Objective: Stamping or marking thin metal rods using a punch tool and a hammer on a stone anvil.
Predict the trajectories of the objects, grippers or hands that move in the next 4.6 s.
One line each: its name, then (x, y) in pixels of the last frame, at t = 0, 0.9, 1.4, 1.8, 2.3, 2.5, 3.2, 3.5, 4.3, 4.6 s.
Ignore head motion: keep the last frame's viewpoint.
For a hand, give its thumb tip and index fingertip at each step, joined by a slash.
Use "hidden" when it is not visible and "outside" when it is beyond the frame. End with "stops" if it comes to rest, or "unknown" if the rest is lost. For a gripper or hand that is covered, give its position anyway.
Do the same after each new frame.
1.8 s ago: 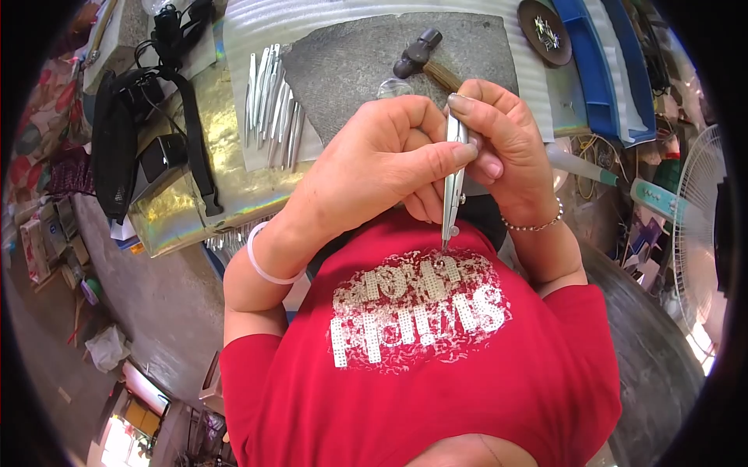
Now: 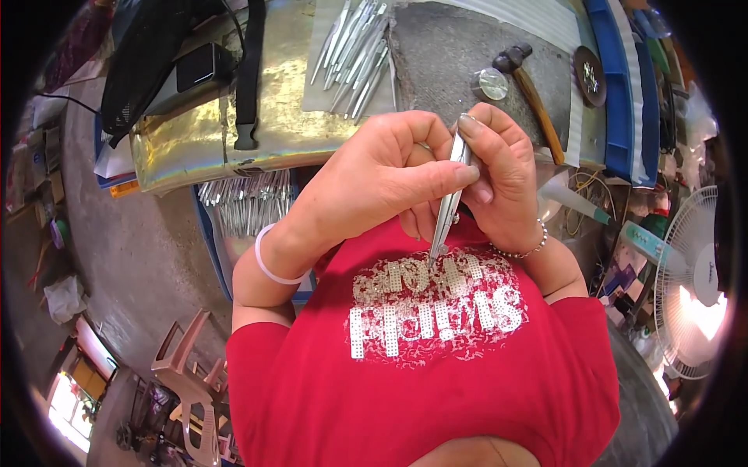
plain pointed metal rod (compass leg): (448, 190) (425, 171) (420, 191) (418, 188) (418, 186) (422, 184) (447, 131) (460, 76) (443, 60) (443, 65)
metal rod with thumbscrew (compass leg): (456, 193) (436, 174) (429, 193) (427, 191) (426, 190) (431, 188) (593, 167) (574, 136) (572, 106) (572, 106)
left hand: (471, 170)/(450, 170) (440, 138)/(422, 149) (422, 162)/(415, 169) (411, 150)/(409, 162) (416, 150)/(416, 160) (419, 150)/(418, 160) (465, 154)/(451, 109) (472, 89)/(473, 75) stops
right hand: (471, 120)/(472, 141) (443, 92)/(448, 115) (418, 113)/(422, 133) (415, 110)/(419, 130) (415, 107)/(419, 128) (417, 108)/(422, 130) (609, 114)/(600, 127) (574, 91)/(579, 96) (536, 135)/(541, 100) (540, 130)/(548, 104)

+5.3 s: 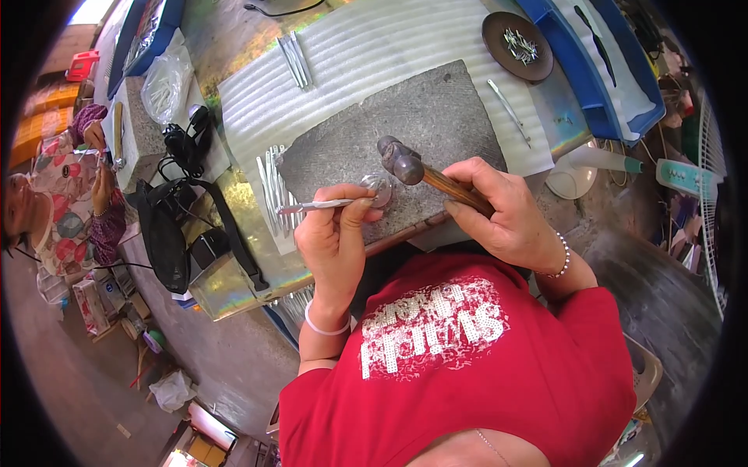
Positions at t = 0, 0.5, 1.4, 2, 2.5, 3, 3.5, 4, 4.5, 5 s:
plain pointed metal rod (compass leg): (326, 204) (347, 203) (385, 202) (279, 225) (308, 231) (376, 231) (378, 221) (385, 243) (408, 244) (422, 259)
metal rod with thumbscrew (compass leg): (508, 112) (508, 112) (508, 112) (508, 112) (508, 112) (508, 112) (492, 174) (459, 262) (419, 252) (427, 264)
ball-peen hammer with wooden handle: (446, 186) (399, 229) (621, 344) (450, 142) (434, 150) (442, 154) stops
left hand: (362, 198)/(362, 192) (382, 217)/(385, 193) (377, 202)/(381, 198) (301, 230)/(319, 225) (328, 238)/(347, 232) (390, 245)/(383, 204) (389, 230)/(401, 215) (394, 256)/(397, 234) (407, 268)/(402, 252) (420, 279)/(412, 262)
right hand: (454, 206)/(449, 181) (396, 261)/(382, 224) (562, 340)/(548, 311) (470, 168)/(452, 131) (454, 178)/(439, 148) (517, 96)/(518, 84) (518, 102)/(521, 93) (467, 245)/(460, 236) (410, 263)/(408, 255) (415, 275)/(418, 260)

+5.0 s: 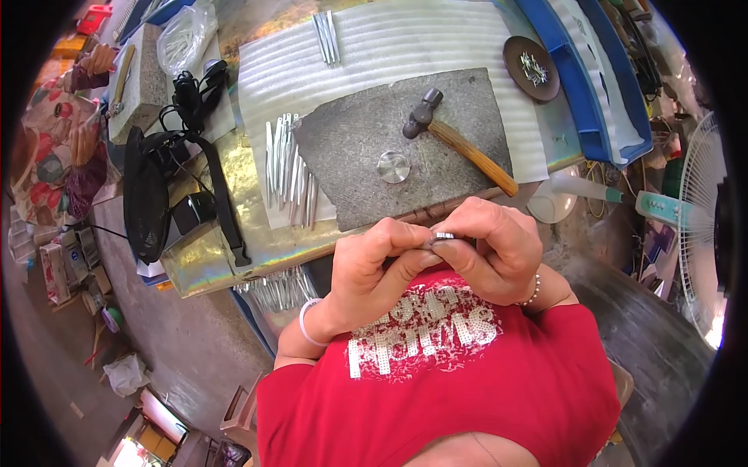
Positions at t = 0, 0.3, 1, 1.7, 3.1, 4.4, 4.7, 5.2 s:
plain pointed metal rod (compass leg): (436, 237) (440, 244) (444, 230) (461, 244) (462, 230) (406, 262) (401, 252) (393, 252)
metal rod with thumbscrew (compass leg): (448, 237) (454, 244) (455, 220) (469, 248) (555, 178) (531, 137) stops
left hand: (430, 257)/(426, 238) (434, 262)/(429, 243) (446, 251)/(436, 245) (481, 217)/(462, 220) (478, 222)/(465, 215) (406, 268)/(405, 248) (401, 262)/(404, 245) (394, 259)/(395, 241)
right hand: (437, 245)/(445, 228) (438, 251)/(446, 234) (447, 229)/(456, 227) (475, 179)/(479, 193) (567, 133)/(559, 141) (415, 224)/(409, 222) (405, 214)/(398, 216) (399, 208)/(386, 213)

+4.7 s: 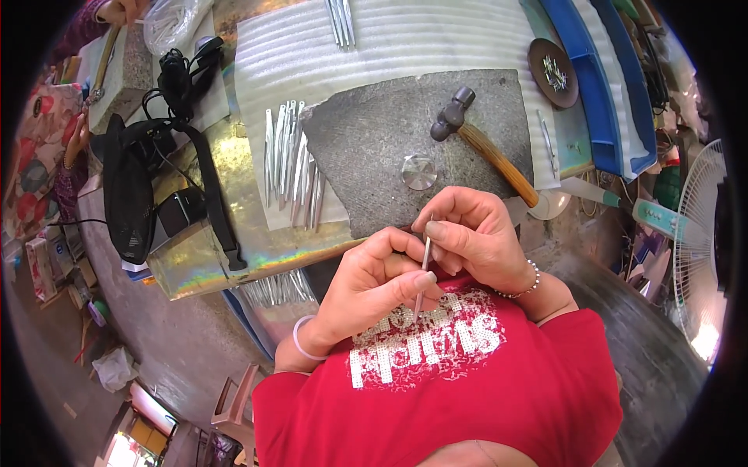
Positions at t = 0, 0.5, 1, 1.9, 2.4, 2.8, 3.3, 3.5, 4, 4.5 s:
plain pointed metal rod (compass leg): (424, 266) (416, 266) (394, 271) (404, 280) (415, 284) (426, 259) (476, 253) (483, 245) (486, 253) (506, 261)
black pliers-like hand tool: hidden hidden hidden hidden (623, 92) (623, 92) (601, 84) (608, 77) (663, 203) (525, 250)
left hand: (424, 276)/(424, 257) (415, 272)/(416, 252) (393, 269)/(400, 253) (408, 275)/(411, 265) (417, 279)/(421, 266) (430, 258)/(421, 199) (480, 242)/(472, 186) (490, 242)/(485, 186) (496, 247)/(500, 209) (506, 267)/(513, 256)
right hand: (433, 226)/(424, 227) (426, 219)/(411, 223) (402, 226)/(386, 224) (410, 233)/(394, 235) (425, 239)/(404, 234) (629, 161)/(623, 148) (602, 99)/(614, 92) (610, 87)/(614, 90) (653, 219)/(643, 207) (525, 300)/(513, 283)

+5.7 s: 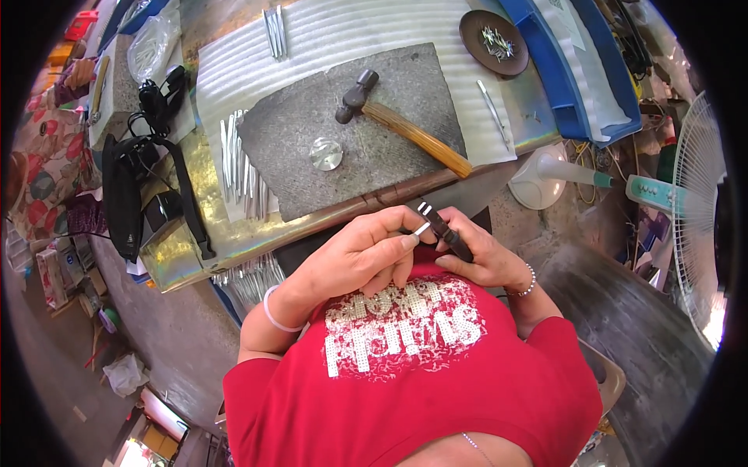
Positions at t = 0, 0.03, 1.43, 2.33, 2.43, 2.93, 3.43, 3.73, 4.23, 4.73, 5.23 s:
plain pointed metal rod (compass leg): (416, 233) (416, 234) (383, 256) hidden hidden hidden hidden (390, 251) (392, 247) hidden hidden
black pliers-like hand tool: (445, 232) (445, 233) (404, 255) (403, 255) (403, 255) (399, 260) (400, 260) (410, 254) (414, 252) (400, 251) (394, 257)
left hand: (411, 236)/(426, 241) (411, 237)/(426, 242) (384, 254)/(386, 265) (383, 254)/(381, 266) (382, 254)/(380, 252) (377, 254)/(374, 268) (376, 258)/(371, 254) (388, 254)/(392, 268) (394, 246)/(403, 258) (382, 249)/(382, 249) (377, 258)/(377, 258)
right hand: (439, 264)/(434, 238) (439, 265)/(432, 238) (404, 285)/(419, 260) (403, 283)/(416, 260) (403, 281)/(416, 259) (403, 284)/(415, 262) (405, 283)/(416, 264) (409, 281)/(421, 259) (412, 275)/(412, 252) (400, 279)/(413, 256) (399, 282)/(410, 259)

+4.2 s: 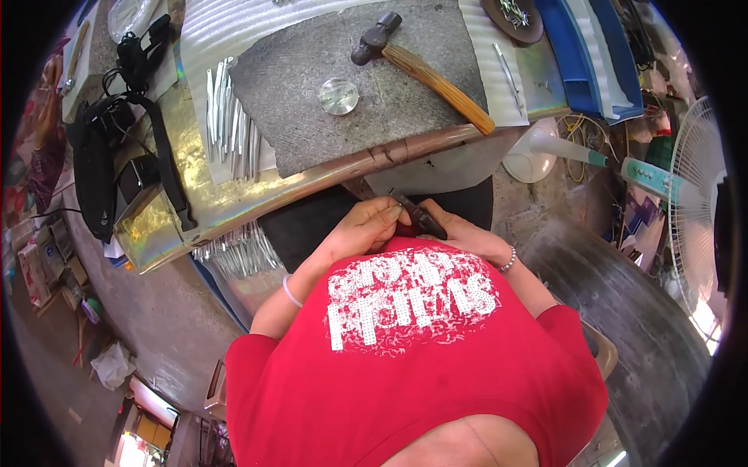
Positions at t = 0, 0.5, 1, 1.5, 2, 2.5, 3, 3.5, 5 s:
black pliers-like hand tool: (418, 216) (402, 215) (395, 221) (393, 229) (417, 217) (411, 210) (384, 227) (384, 229) (535, 162)
left hand: (399, 209)/(408, 222) (383, 213)/(382, 212) (378, 223)/(377, 223) (370, 232)/(374, 243) (397, 216)/(405, 229) (394, 209)/(396, 210) (369, 228)/(366, 245) (359, 231)/(360, 227) (359, 217)/(362, 221)
right hand: (417, 241)/(415, 216) (403, 245)/(414, 221) (402, 248)/(411, 224) (400, 256)/(409, 228) (416, 251)/(409, 221) (405, 238)/(410, 216) (395, 251)/(404, 231) (392, 256)/(401, 233) (514, 174)/(527, 167)

